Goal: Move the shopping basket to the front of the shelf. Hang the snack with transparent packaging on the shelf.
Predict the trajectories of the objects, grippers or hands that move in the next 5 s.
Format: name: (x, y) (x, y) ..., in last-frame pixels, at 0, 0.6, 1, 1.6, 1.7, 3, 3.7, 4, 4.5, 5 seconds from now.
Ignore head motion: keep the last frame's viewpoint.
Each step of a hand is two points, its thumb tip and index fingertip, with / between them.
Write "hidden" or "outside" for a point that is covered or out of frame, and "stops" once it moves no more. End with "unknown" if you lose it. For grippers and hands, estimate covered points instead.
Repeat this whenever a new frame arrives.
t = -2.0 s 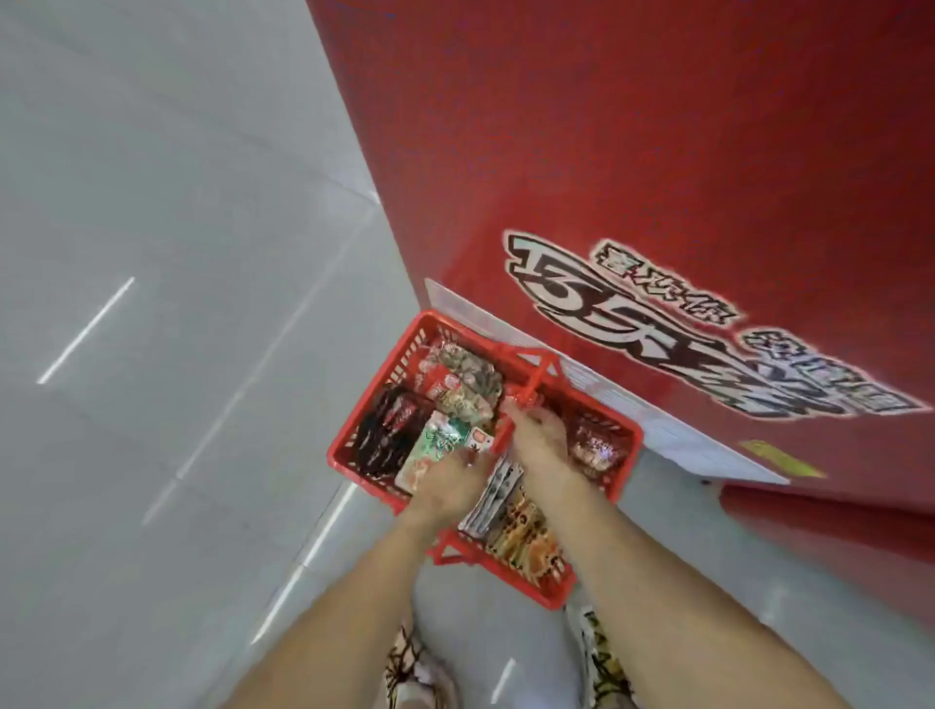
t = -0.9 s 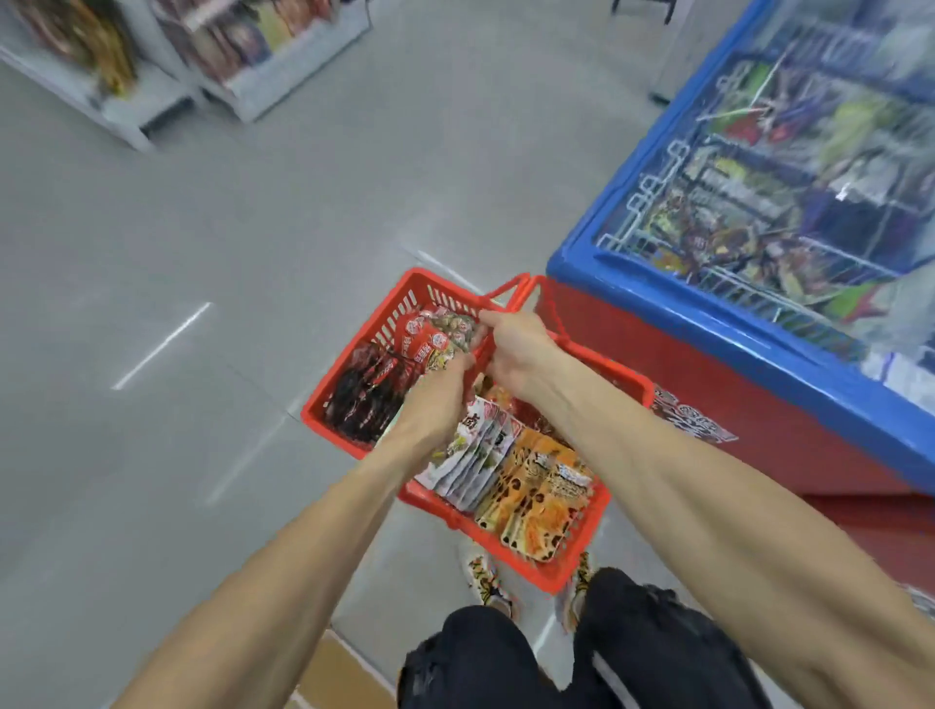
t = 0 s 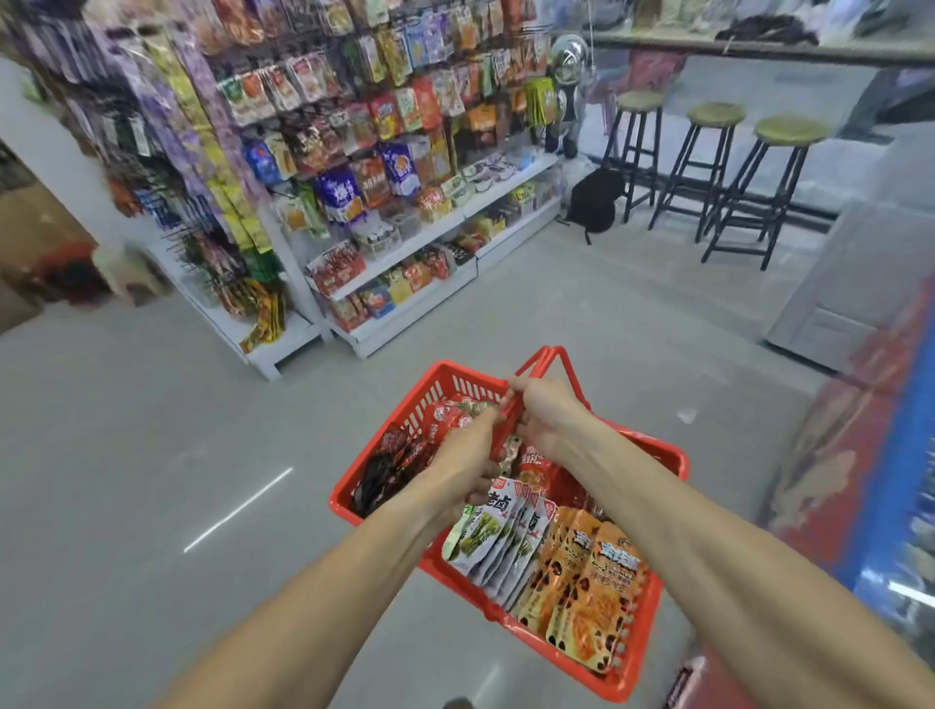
red shopping basket: (508, 519) (531, 230) (562, 155) (561, 119) (559, 116) (549, 203) (551, 214) stops
bunch of clear-and-red snack packets: (456, 418) (456, 418) (456, 418) (456, 418) (456, 418) (456, 418) (456, 418) (456, 418) (532, 229) (532, 226)
left hand: (502, 405)/(504, 449) (541, 171)/(544, 191) (566, 111)/(568, 124) (568, 91)/(571, 99) (567, 94)/(572, 100) (551, 195)/(557, 196) (531, 220)/(527, 224) (530, 217)/(521, 219) (535, 232)/(522, 229) (536, 230)/(527, 225)
right hand: (507, 390)/(507, 391) (542, 170)/(537, 168) (562, 113)/(560, 111) (559, 97)/(561, 89) (558, 98)/(560, 90) (540, 194)/(541, 195) (572, 194)/(571, 196) (563, 197)/(560, 197) (541, 230)/(535, 225) (539, 229)/(535, 222)

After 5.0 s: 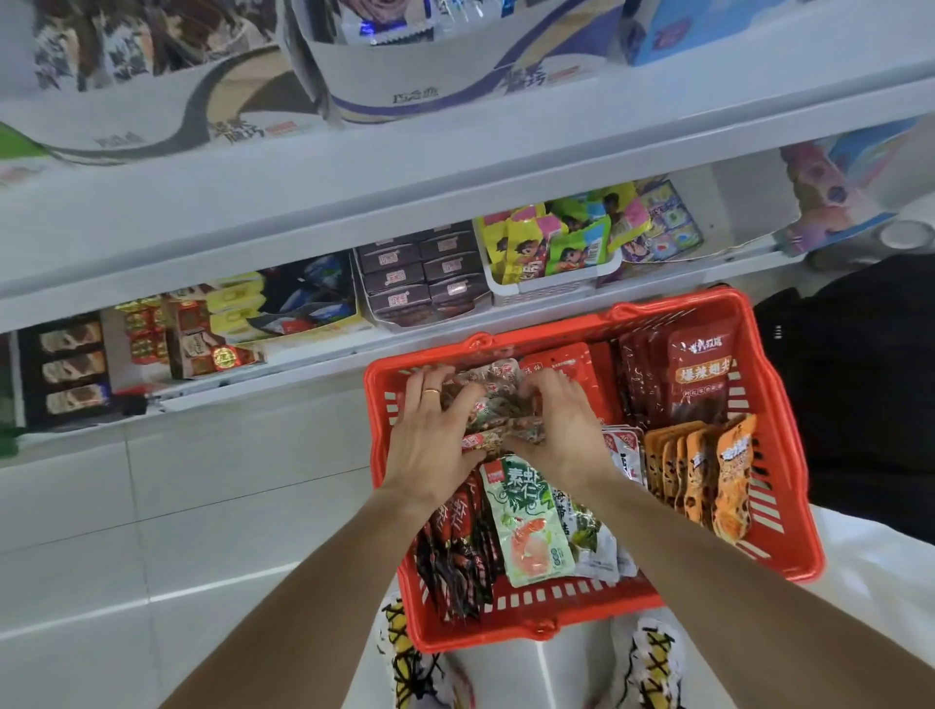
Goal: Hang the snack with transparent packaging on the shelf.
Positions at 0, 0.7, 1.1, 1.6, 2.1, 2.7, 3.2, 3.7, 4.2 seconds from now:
bunch of clear-and-red snack packets: (494, 405) (497, 371) (554, 321) hidden hidden hidden hidden hidden hidden
left hand: (484, 451)/(476, 390) (485, 422)/(458, 363) unknown
right hand: (509, 446)/(525, 395) (492, 409)/(527, 333) unknown

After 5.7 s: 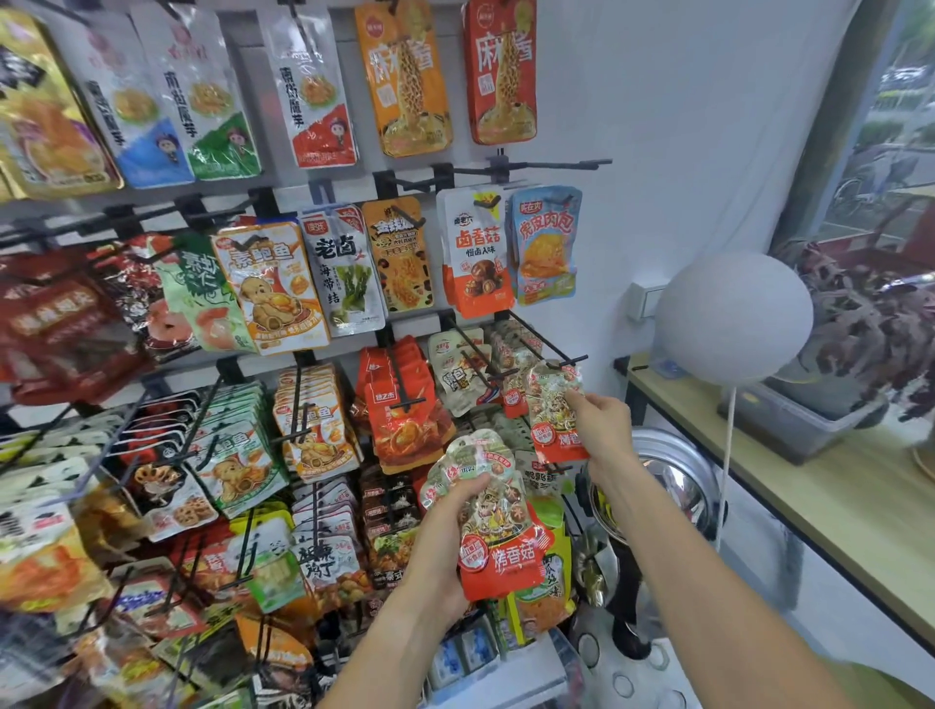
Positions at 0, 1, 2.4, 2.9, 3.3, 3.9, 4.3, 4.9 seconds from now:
bunch of clear-and-red snack packets: (491, 517) (511, 511) (501, 510) (520, 504) (513, 512) (504, 495) (504, 499) (512, 519)
clear-and-red snack packet: (552, 414) (522, 374) hidden hidden hidden hidden hidden hidden
clear-and-red snack packet: hidden (549, 458) (526, 377) (526, 377) hidden hidden hidden hidden
clear-and-red snack packet: hidden hidden hidden (559, 433) (560, 423) (527, 384) (526, 385) hidden
clear-and-red snack packet: hidden hidden hidden hidden hidden hidden (545, 492) (561, 422)
left hand: (497, 476)/(507, 483) (516, 472)/(527, 475) (506, 478)/(487, 468) (519, 466)/(479, 469) (512, 473)/(493, 469) (510, 463)/(494, 450) (532, 465)/(512, 455) (507, 462)/(484, 460)
right hand: (562, 392)/(555, 402) (545, 432)/(543, 435) (513, 452)/(501, 457) (563, 410)/(567, 418) (560, 384)/(565, 401) (539, 363)/(566, 377) (534, 440)/(530, 447) (562, 381)/(559, 392)

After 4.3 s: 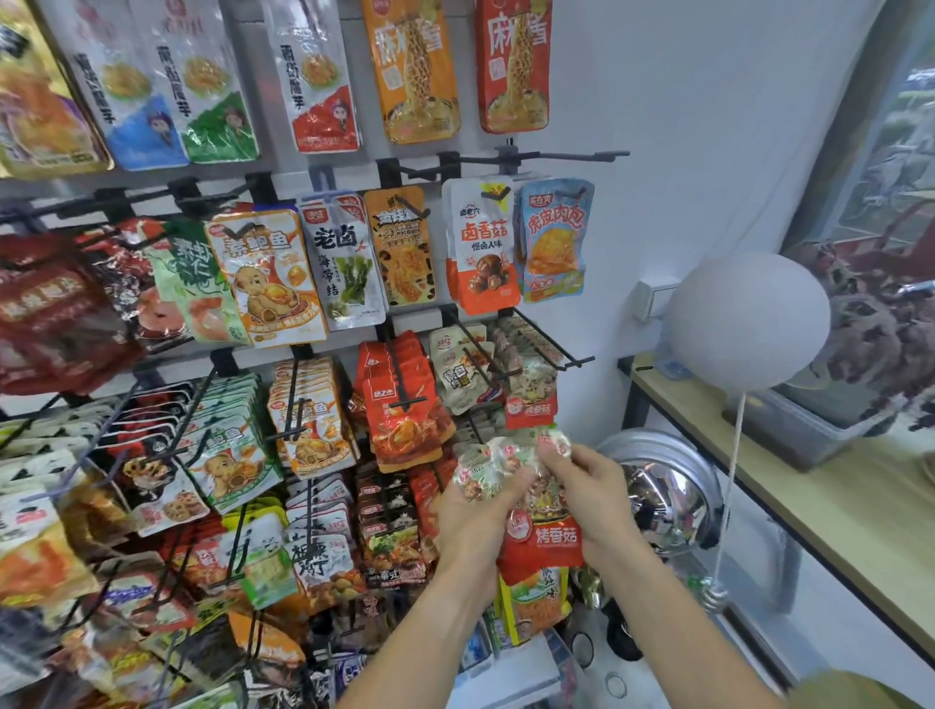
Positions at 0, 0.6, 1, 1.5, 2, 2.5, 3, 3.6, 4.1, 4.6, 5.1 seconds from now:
bunch of clear-and-red snack packets: (504, 504) (511, 524) (524, 488) (566, 432) (570, 419) (546, 394) (538, 398) stops
clear-and-red snack packet: (546, 497) (564, 425) (542, 387) hidden hidden hidden hidden hidden hidden hidden hidden
left hand: (534, 470)/(513, 458) (508, 465)/(485, 462) (518, 451)/(501, 444) (564, 429)/(532, 390) (561, 424)/(553, 377) (543, 430)/(528, 380) (436, 611)/(442, 574) outside outside outside outside
right hand: (537, 443)/(532, 450) (567, 383)/(564, 394) (544, 361)/(559, 373) (570, 404)/(584, 396) (568, 390)/(579, 375) (542, 366)/(561, 357) (464, 597)/(476, 585) outside outside outside outside

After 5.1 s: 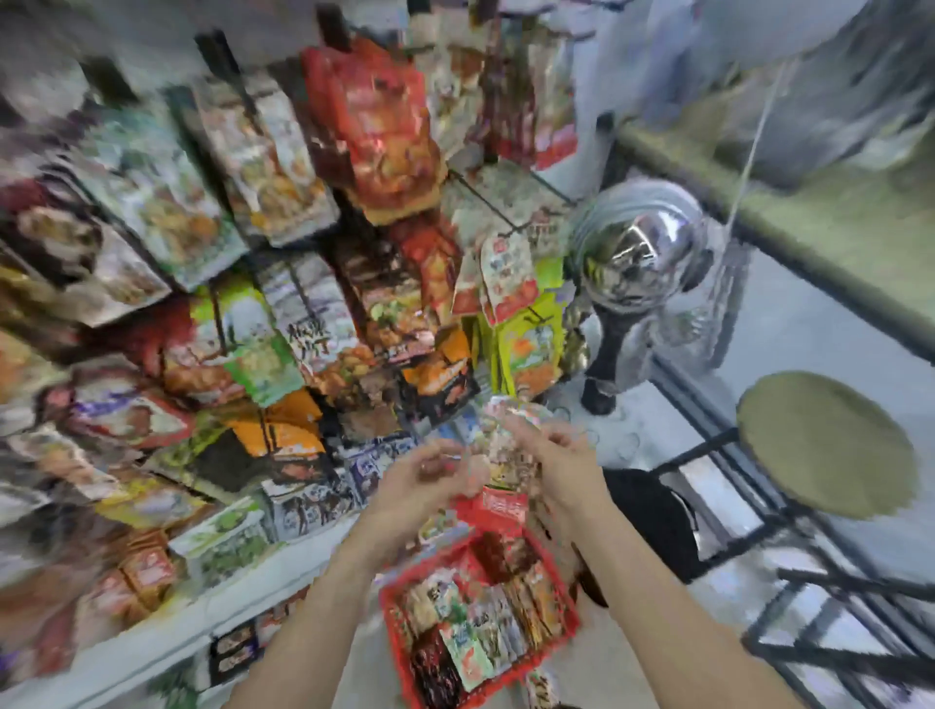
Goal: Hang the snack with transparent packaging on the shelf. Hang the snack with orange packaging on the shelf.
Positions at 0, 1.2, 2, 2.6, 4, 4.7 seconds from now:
clear-and-red snack packet: (501, 468) (588, 132) (550, 131) stops
left hand: (486, 484)/(472, 463) (574, 54)/(565, 69) (542, 102)/(515, 86) (481, 495)/(482, 475) (536, 585)/(509, 577) (552, 597)/(522, 591)
right hand: (495, 426)/(509, 453) (596, 52)/(588, 75) (564, 53)/(581, 70) (527, 500)/(540, 492) (539, 616)/(539, 593) (545, 611)/(549, 594)

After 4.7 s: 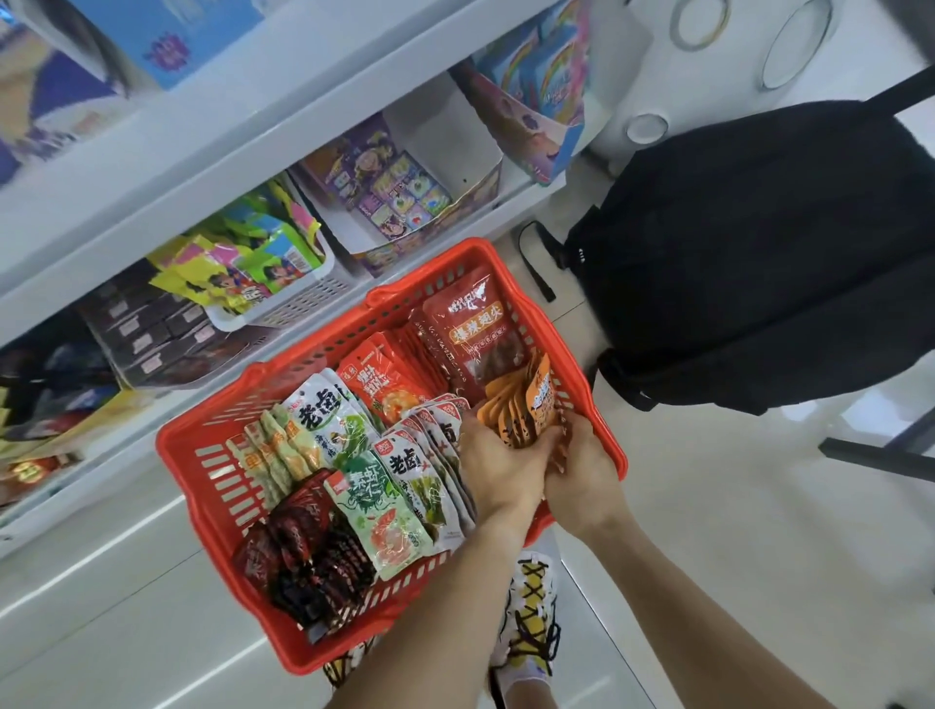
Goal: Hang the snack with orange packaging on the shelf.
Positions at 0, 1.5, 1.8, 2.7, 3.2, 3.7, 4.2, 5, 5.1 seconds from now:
stack of orange snack packets: (522, 406) (486, 441) (459, 454) hidden hidden hidden hidden hidden hidden
left hand: (563, 425)/(496, 410) (516, 457)/(486, 435) (506, 480)/(462, 421) unknown
right hand: (545, 452)/(554, 415) (546, 421)/(578, 378) (461, 405)/(514, 311) unknown

